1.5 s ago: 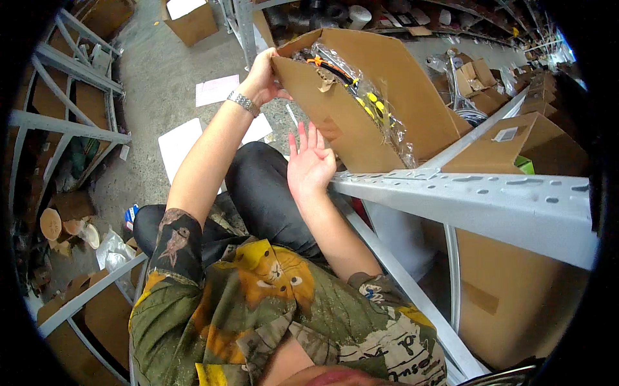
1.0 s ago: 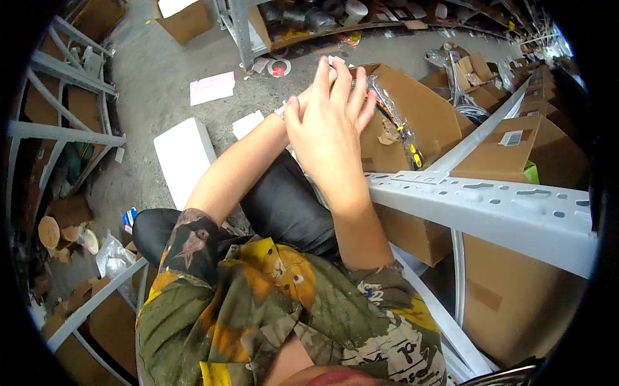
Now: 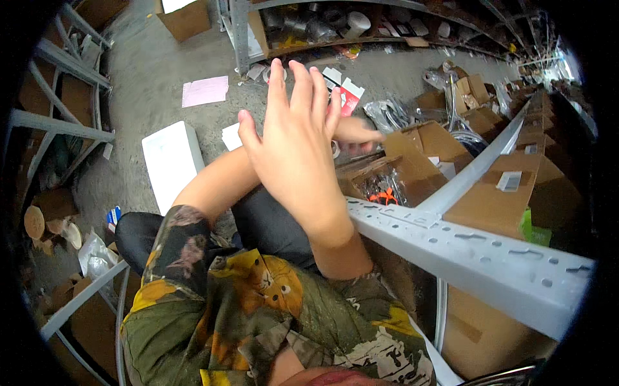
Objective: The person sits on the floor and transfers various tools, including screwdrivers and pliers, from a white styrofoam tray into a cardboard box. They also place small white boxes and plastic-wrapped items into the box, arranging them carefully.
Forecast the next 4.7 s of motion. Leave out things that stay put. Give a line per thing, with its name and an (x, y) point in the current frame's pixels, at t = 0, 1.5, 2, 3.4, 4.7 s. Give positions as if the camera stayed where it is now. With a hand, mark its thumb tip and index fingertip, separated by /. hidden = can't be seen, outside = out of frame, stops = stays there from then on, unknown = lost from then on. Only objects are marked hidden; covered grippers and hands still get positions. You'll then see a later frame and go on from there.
long open cardboard box: (435, 150) (427, 95) (415, 88) (206, 93) (228, 142)
left hand: (361, 104)/(347, 94) (386, 37)/(379, 37) (372, 27)/(363, 27) (180, 178)/(180, 174) (246, 199)/(252, 201)
right hand: (254, 112)/(291, 67) (342, 98)/(365, 88) (384, 93)/(381, 80) (313, 27)/(286, 17) (244, 84)/(235, 80)

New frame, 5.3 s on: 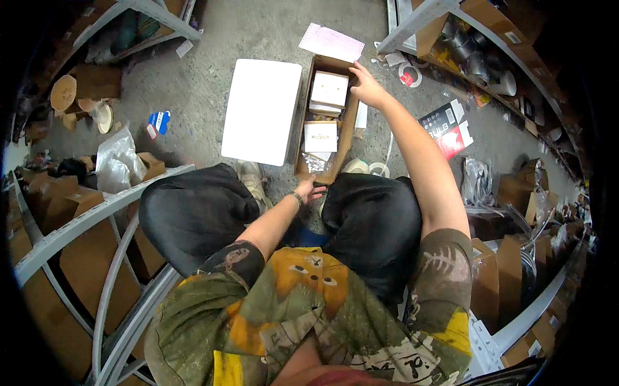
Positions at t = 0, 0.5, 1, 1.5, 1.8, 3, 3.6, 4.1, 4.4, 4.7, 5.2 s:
stack of small white boxes: (320, 136) (321, 135) (321, 140) (325, 136) (330, 136) (385, 65) (339, 64) (260, 85) (267, 84) (276, 99) (281, 101)
left hand: (314, 174)/(317, 179) (320, 133)/(318, 145) (317, 143)/(317, 147) (321, 140)/(324, 142) (327, 140)/(312, 142) (319, 55)/(321, 42) (335, 52)/(320, 47) (253, 80)/(243, 76) (266, 85)/(240, 73) (271, 96)/(269, 91) (275, 101)/(265, 89)
right hand: (356, 90)/(351, 70) (331, 73)/(329, 52) (350, 105)/(348, 94) (343, 99)/(340, 90) (349, 99)/(346, 90) (418, 43)/(390, 34) (369, 51)/(372, 55) (351, 79)/(354, 72) (352, 84)/(353, 77) (351, 90)/(355, 83) (351, 91)/(351, 89)

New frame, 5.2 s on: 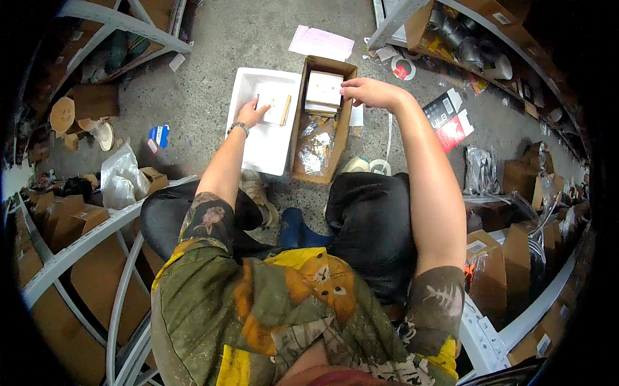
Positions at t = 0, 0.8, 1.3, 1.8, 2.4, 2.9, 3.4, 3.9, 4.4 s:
small white box with gold edge: (324, 89) (321, 86) (329, 89) (330, 83) (267, 92) (262, 121) (273, 105) (265, 103) (265, 103)
left hand: (268, 106)/(257, 96) (314, 91)/(323, 93) (331, 97)/(310, 103) (333, 95)/(308, 92) (255, 86)/(252, 65) (265, 117)/(274, 101) (277, 89)/(283, 81) (318, 104)/(323, 113) (322, 99)/(326, 106)
right hand: (339, 91)/(341, 88) (340, 86)/(342, 81) (340, 91)/(343, 86) (341, 94)/(340, 76) (332, 105)/(317, 67) (346, 106)/(344, 90) (346, 103)/(344, 93) (344, 111)/(340, 103) (343, 114)/(338, 104)

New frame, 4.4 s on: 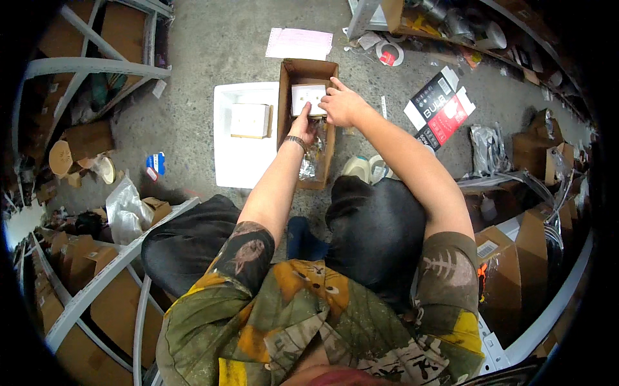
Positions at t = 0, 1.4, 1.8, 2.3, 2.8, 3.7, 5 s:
long open cardboard box: (309, 124) (306, 125) (308, 124) (306, 123) (307, 124) (311, 122) (303, 140)
small white box with gold edge: (309, 100) (236, 167) (236, 154) (252, 163) stops
bunch of plastic-wrapped yellow pliers: (309, 161) (309, 161) (309, 161) (309, 161) (309, 161) (311, 130) (335, 69)
left hand: (309, 102)/(314, 108) (236, 160)/(233, 152) (236, 149)/(235, 143) (251, 162)/(250, 151) (246, 139)/(236, 142) (328, 128)/(323, 124) (320, 156)/(308, 142)
right hand: (331, 116)/(324, 106) (327, 92)/(321, 81) (334, 100)/(326, 94) (336, 102)/(327, 95) (335, 103)/(328, 96) (337, 110)/(331, 106) (350, 15)/(341, 33)

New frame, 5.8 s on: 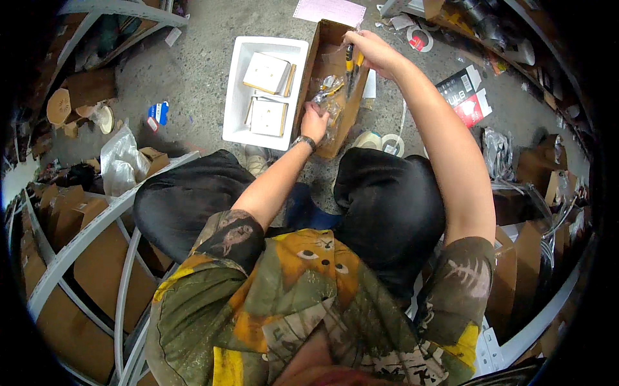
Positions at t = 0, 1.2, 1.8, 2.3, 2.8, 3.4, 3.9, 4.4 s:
bunch of plastic-wrapped yellow pliers: (353, 63) (352, 83) (351, 69) (335, 70) (368, 57) (358, 59) (348, 69) (343, 73)
left hand: (331, 115)/(315, 104) (345, 129)/(338, 130) (332, 69)/(330, 70) (320, 38)/(331, 42) (333, 94)/(329, 88) (332, 102)/(328, 99) (323, 136)/(311, 125) (312, 73)/(318, 65)
right hand: (345, 39)/(344, 47) (337, 67)/(348, 68) (341, 41)/(344, 48) (324, 34)/(324, 44) (365, 29)/(370, 35) (354, 36)/(363, 40) (337, 47)/(347, 48) (335, 54)/(335, 56)

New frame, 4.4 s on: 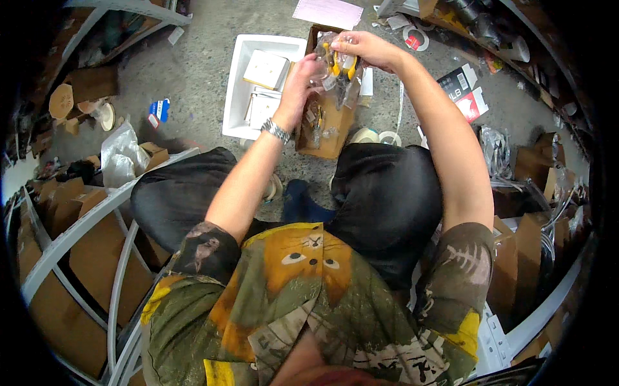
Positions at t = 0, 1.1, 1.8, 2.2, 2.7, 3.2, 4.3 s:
small white box with gold edge: (263, 111) (263, 111) (263, 111) (263, 111) (274, 114) (273, 115) (277, 111)
bunch of plastic-wrapped yellow pliers: (339, 68) (322, 118) (320, 77) (342, 46) (349, 51) (341, 51) (342, 53)
left hand: (309, 66)/(316, 61) (329, 126)/(307, 119) (314, 70)/(314, 69) (245, 69)/(247, 74) (278, 111)/(262, 109) (276, 110)/(260, 111) (282, 111)/(258, 91)
right hand: (332, 48)/(332, 51) (338, 67)/(339, 67) (322, 66)/(326, 63) (345, 27)/(339, 36) (353, 40)/(349, 46) (346, 42)/(344, 45) (347, 41)/(344, 46)

